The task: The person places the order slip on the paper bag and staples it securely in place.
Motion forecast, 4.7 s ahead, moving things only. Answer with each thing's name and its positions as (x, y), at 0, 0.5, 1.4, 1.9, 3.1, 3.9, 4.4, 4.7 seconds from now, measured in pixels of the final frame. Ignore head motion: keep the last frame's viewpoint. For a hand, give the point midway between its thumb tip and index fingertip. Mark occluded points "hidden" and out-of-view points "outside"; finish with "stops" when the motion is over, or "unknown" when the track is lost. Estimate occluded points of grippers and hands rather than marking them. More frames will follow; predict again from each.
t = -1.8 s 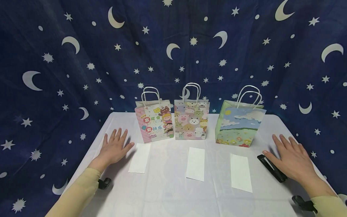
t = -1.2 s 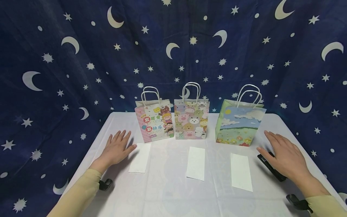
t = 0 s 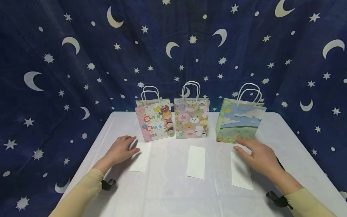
right hand: (237, 145) (216, 147) (189, 142) (178, 138) (165, 104) (159, 98) (160, 101) (161, 103)

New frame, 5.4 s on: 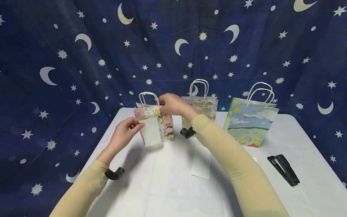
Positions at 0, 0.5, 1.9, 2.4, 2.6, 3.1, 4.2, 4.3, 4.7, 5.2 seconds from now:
pink cartoon paper bag: (155, 124) (152, 129) (150, 134) stops
left hand: (143, 125) (141, 125) (139, 124) (139, 121) (137, 121) (137, 113) (144, 120) stops
right hand: (161, 109) (157, 115) (153, 118) (155, 118) (156, 118) (157, 118) (157, 119) (157, 119) (156, 118) (173, 118)

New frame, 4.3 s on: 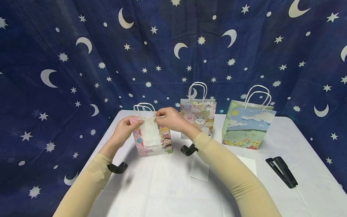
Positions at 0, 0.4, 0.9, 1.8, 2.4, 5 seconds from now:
right hand: (156, 121) (156, 120) (172, 120) (258, 145) (280, 158) (279, 162)

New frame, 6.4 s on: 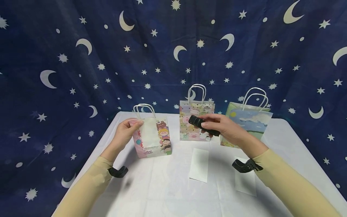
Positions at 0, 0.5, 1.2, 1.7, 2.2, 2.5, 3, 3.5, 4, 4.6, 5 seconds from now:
black stapler: (204, 125) (182, 112) (165, 105) (156, 106) (152, 113) (152, 113) (146, 116) stops
right hand: (201, 121) (178, 110) (159, 104) (149, 104) (148, 111) (149, 112) (145, 116) (146, 119) stops

